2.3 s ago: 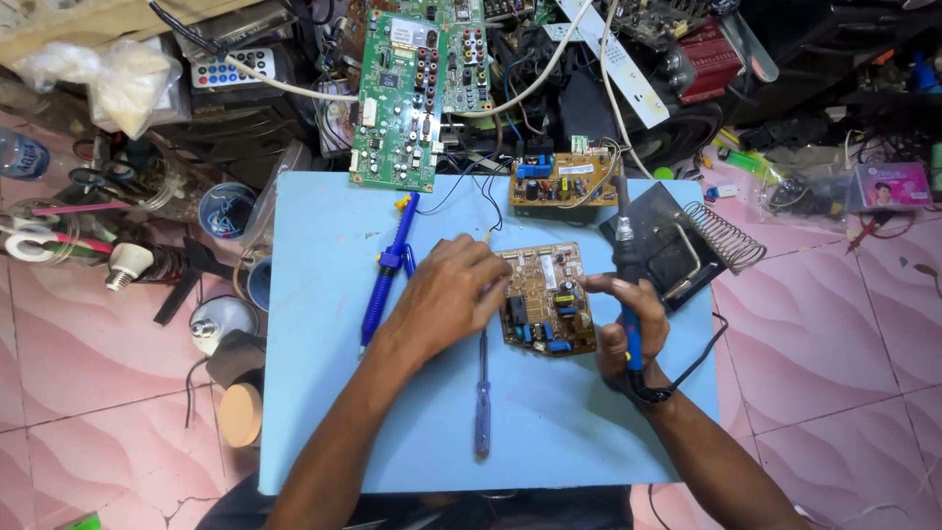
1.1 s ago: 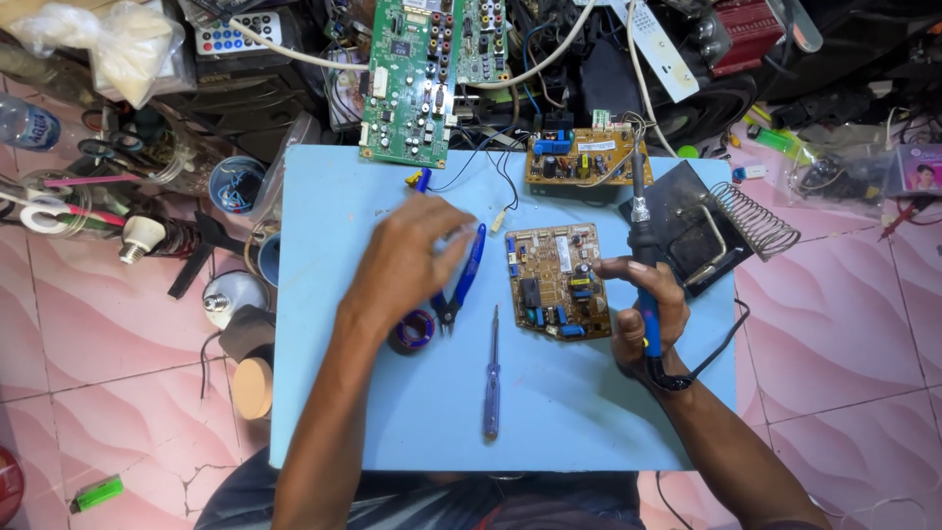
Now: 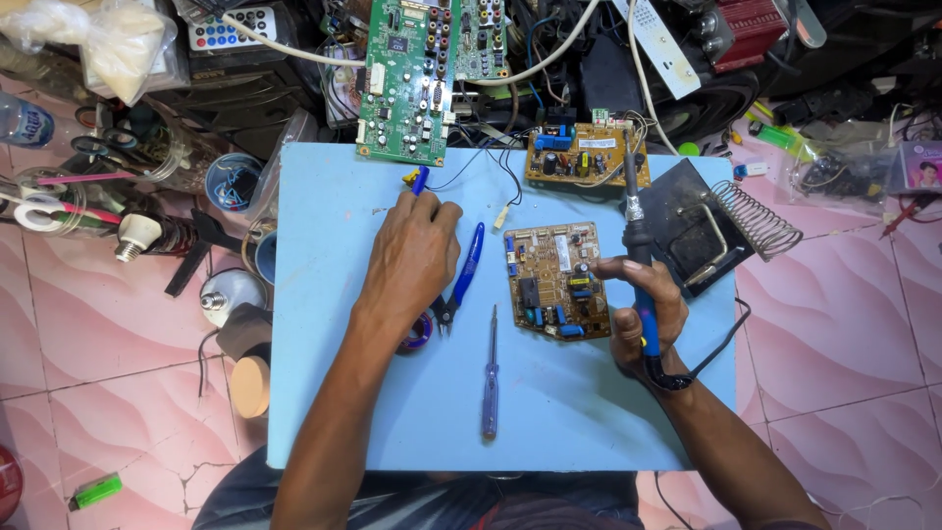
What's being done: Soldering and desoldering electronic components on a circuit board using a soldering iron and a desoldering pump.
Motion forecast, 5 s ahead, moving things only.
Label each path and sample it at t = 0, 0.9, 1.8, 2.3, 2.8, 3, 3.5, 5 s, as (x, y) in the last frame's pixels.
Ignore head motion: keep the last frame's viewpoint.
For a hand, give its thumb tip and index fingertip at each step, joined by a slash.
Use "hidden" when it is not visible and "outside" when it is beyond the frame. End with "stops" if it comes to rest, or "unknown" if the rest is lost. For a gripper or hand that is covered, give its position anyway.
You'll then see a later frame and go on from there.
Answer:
left hand: (446, 233)/(455, 221) (439, 233)/(450, 221) (426, 207)/(443, 189) (430, 209)/(446, 191) (427, 211)/(445, 194) (426, 215)/(443, 197) (426, 217)/(443, 200) (510, 279)/(515, 260)

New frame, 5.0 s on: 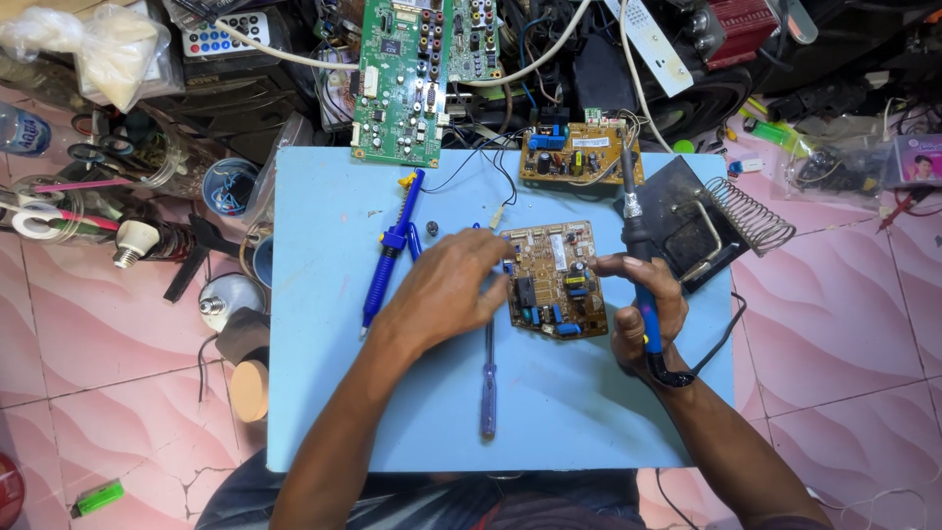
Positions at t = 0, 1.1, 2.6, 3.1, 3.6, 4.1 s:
blue and black soldering iron: (637, 240) (651, 241) (651, 238) (649, 231) (656, 243) (656, 245)
orange circuit board with wires and green underside: (578, 155) (578, 155) (578, 155) (585, 141) (518, 51) (509, 51)
left hand: (506, 277)/(511, 258) (545, 319)/(528, 275) (529, 212)/(527, 183) (536, 164)/(543, 131) (471, 127)/(471, 103) (467, 129)/(467, 104)
right hand: (628, 316)/(626, 266) (641, 320)/(642, 267) (640, 317)/(640, 264) (633, 306)/(637, 257) (638, 320)/(645, 270) (637, 322)/(644, 273)

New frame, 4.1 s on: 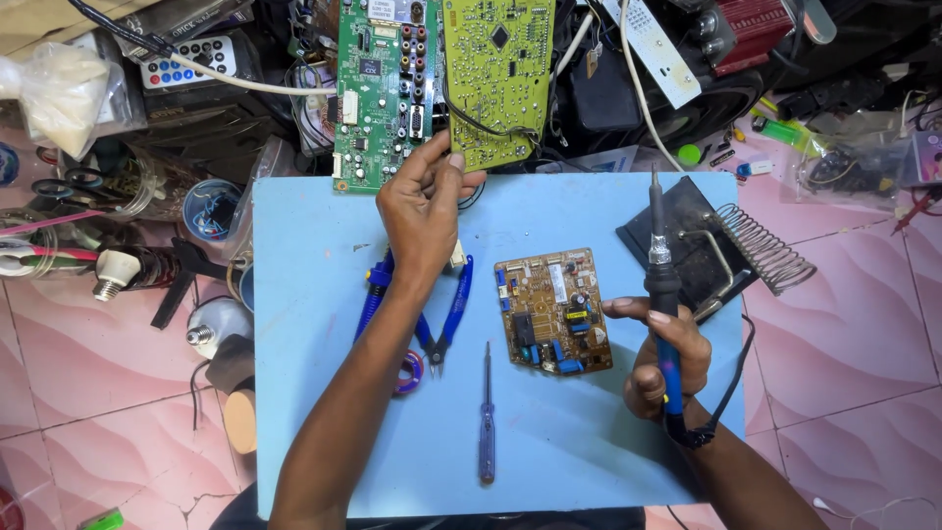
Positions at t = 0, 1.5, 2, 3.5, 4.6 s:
blue and black soldering iron: (662, 287) (652, 285) (657, 287) (642, 287) (635, 273)
orange circuit board with wires and green underside: (497, 82) (494, 78) (547, 109) (565, 206) (554, 212)
left hand: (455, 163)/(454, 135) (452, 169)/(448, 128) (484, 183)/(497, 143) (507, 245)/(527, 213) (518, 324)/(511, 314)
right hand: (643, 374)/(649, 316) (642, 372)/(645, 314) (647, 377)/(647, 316) (632, 376)/(629, 314) (620, 352)/(622, 296)

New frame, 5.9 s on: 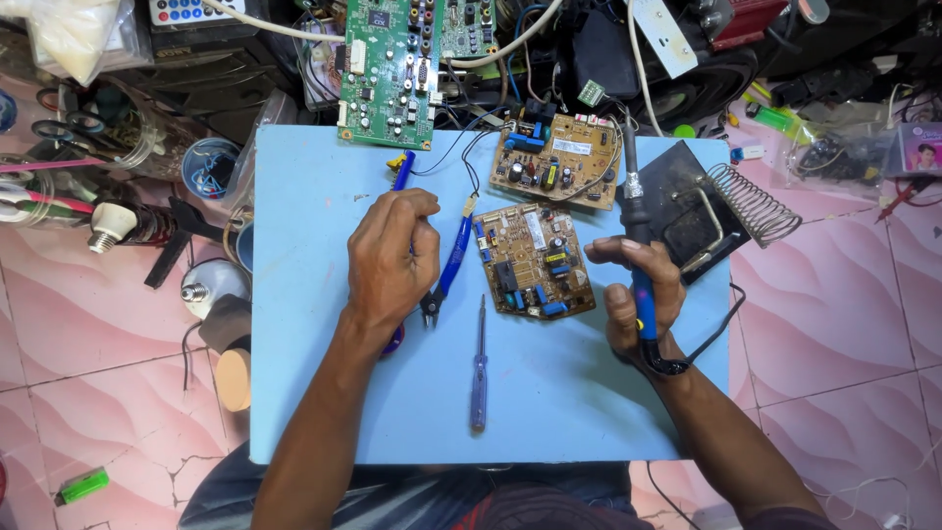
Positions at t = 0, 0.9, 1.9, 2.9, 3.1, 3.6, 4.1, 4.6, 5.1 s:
left hand: (415, 213)/(437, 210) (510, 295)/(508, 259) (498, 292)/(519, 255) stops

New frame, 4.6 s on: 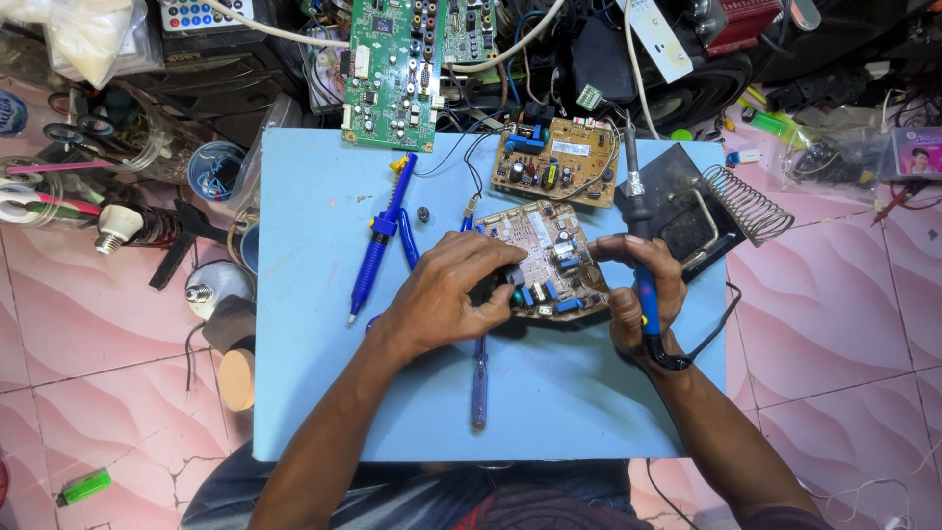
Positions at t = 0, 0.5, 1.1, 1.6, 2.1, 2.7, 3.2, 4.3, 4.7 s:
brown circuit board with blue capacitors: (540, 261) (545, 262) (542, 264) (532, 264) (533, 265) (529, 264) (540, 298) (529, 289) (529, 289)
left hand: (508, 285)/(528, 256) (504, 285)/(524, 253) (509, 290)/(529, 264) (499, 287)/(515, 267) (501, 261)/(481, 211) (523, 299)/(507, 251) (517, 290)/(531, 271) (525, 276)/(522, 283) (525, 273)/(523, 282)

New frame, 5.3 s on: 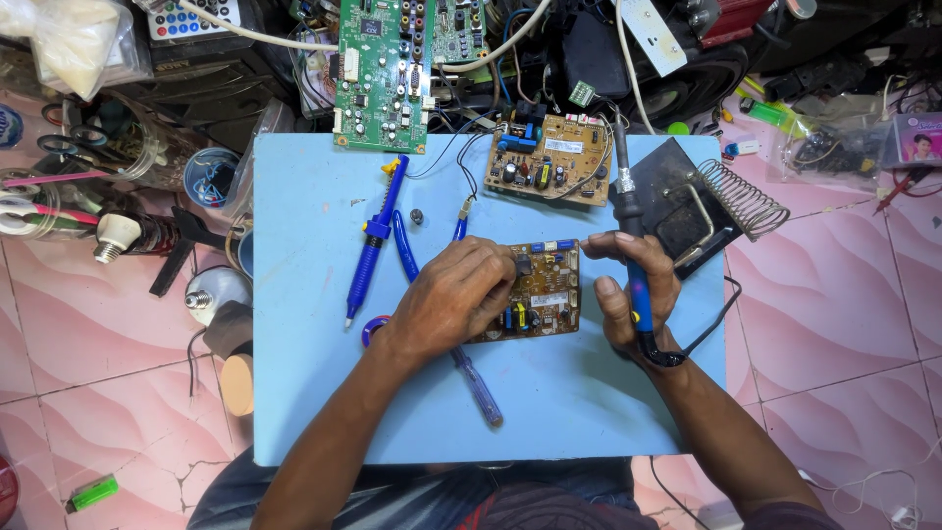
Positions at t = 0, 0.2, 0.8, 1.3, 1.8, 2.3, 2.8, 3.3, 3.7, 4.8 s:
brown circuit board with blue capacitors: (523, 291) (522, 289) (517, 293) (511, 272) (508, 274) (508, 279) stops
left hand: (516, 274)/(517, 281) (517, 273)/(515, 277) (497, 268)/(502, 272) (513, 284)/(498, 263) (540, 346)/(541, 265) (543, 350)/(541, 262) (552, 354)/(544, 260) (552, 358)/(539, 260) (544, 340)/(507, 273) (556, 365)/(543, 285)

